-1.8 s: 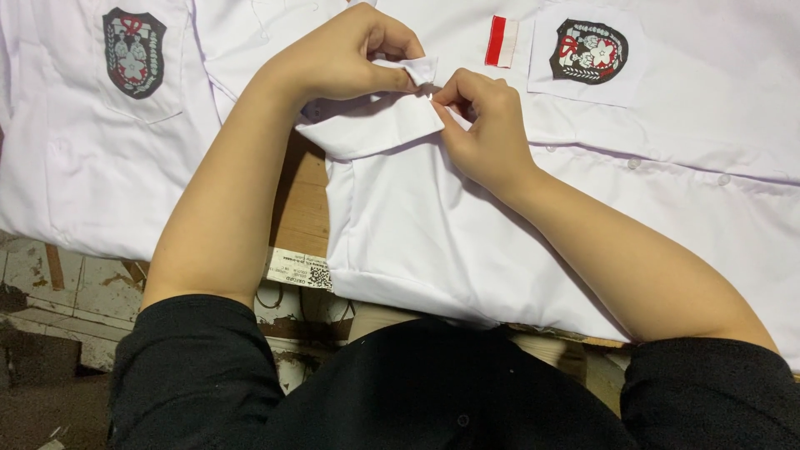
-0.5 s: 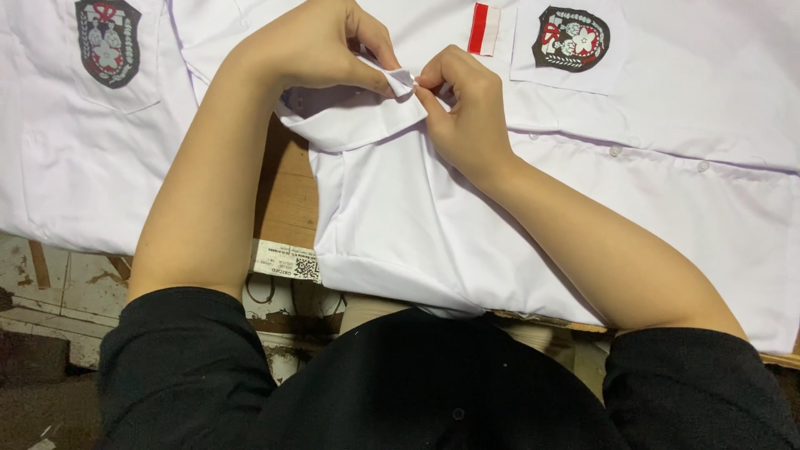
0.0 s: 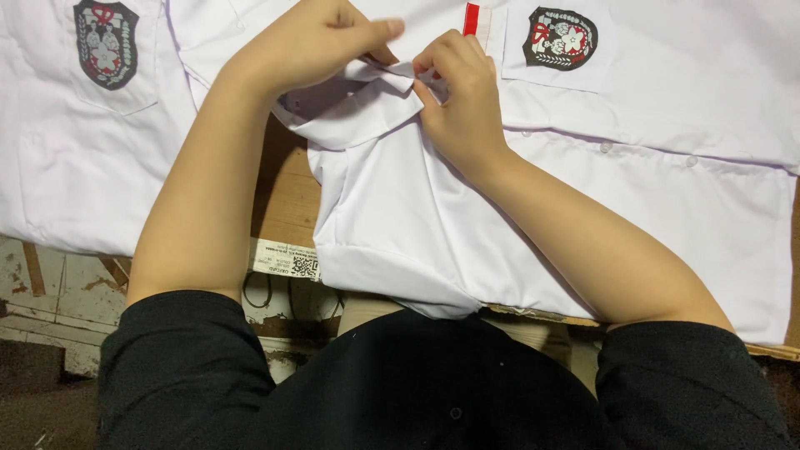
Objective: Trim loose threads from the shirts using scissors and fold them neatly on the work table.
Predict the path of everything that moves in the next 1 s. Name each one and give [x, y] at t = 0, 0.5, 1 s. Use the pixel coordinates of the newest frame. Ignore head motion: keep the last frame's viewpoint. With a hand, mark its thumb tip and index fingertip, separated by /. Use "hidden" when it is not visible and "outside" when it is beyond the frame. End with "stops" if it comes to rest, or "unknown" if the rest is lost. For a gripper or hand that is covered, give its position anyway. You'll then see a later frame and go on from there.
left hand: [399, 28]/[388, 74] [389, 73]/[406, 83] [370, 72]/[391, 84]
right hand: [420, 82]/[419, 81] [433, 97]/[407, 89] [424, 90]/[402, 99]

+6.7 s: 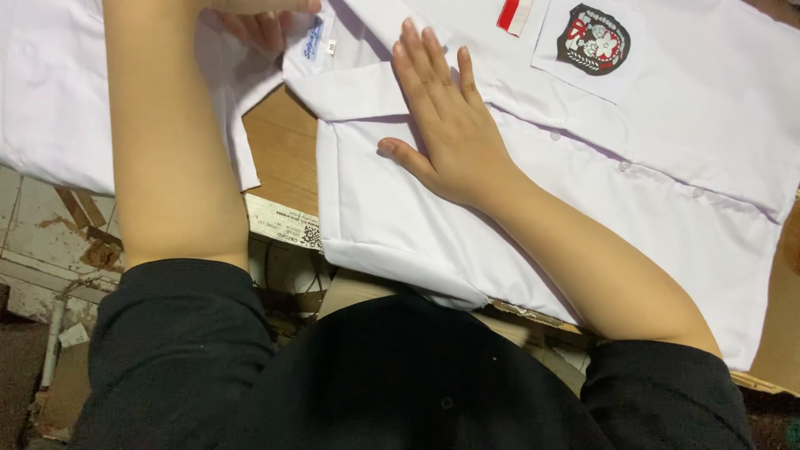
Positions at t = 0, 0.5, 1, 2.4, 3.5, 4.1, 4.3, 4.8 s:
white school shirt with badge: [550, 138] [551, 137] [553, 156] [568, 142] [570, 156] [568, 148] stops
right hand: [379, 138]/[395, 51] [376, 145]/[387, 59] [467, 70]/[472, 53] [496, 127]/[493, 116] [493, 138]/[501, 126] [502, 118]/[503, 115] [506, 115]/[504, 117] [509, 111]/[509, 123]

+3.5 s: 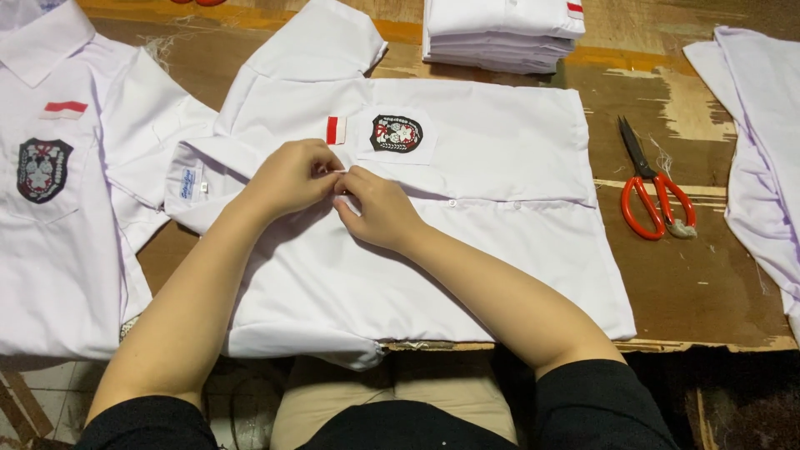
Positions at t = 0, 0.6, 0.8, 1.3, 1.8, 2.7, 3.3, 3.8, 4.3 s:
left hand: [336, 180]/[339, 175] [329, 181]/[336, 177] [327, 180]/[335, 176] [327, 183]/[333, 177] [326, 188]/[332, 184] [326, 195]/[325, 191] [333, 190]/[329, 182] [334, 195]/[331, 181] [307, 144]/[278, 127]
right hand: [337, 204]/[340, 194] [336, 188]/[339, 187] [338, 185]/[342, 188] [339, 182]/[347, 191] [338, 181]/[350, 183] [338, 180]/[339, 185] [340, 179]/[341, 186] [343, 184]/[341, 187] [380, 201]/[377, 170]

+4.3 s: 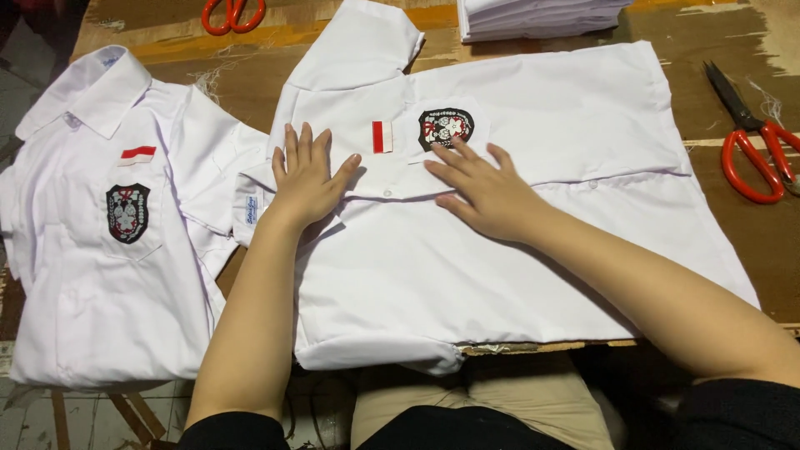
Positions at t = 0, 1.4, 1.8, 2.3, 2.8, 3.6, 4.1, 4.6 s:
left hand: [357, 152]/[326, 138] [449, 187]/[445, 182] [449, 183]/[451, 176] [450, 182]/[452, 175] [448, 184]/[451, 177] [448, 177]/[452, 180] [451, 176]/[455, 177] [456, 191]/[457, 182]
right hand: [437, 201]/[430, 168] [455, 195]/[455, 189] [452, 193]/[452, 190] [453, 202]/[450, 191] [453, 202]/[456, 195] [455, 190]/[458, 187] [456, 187]/[459, 187] [458, 186]/[460, 179]

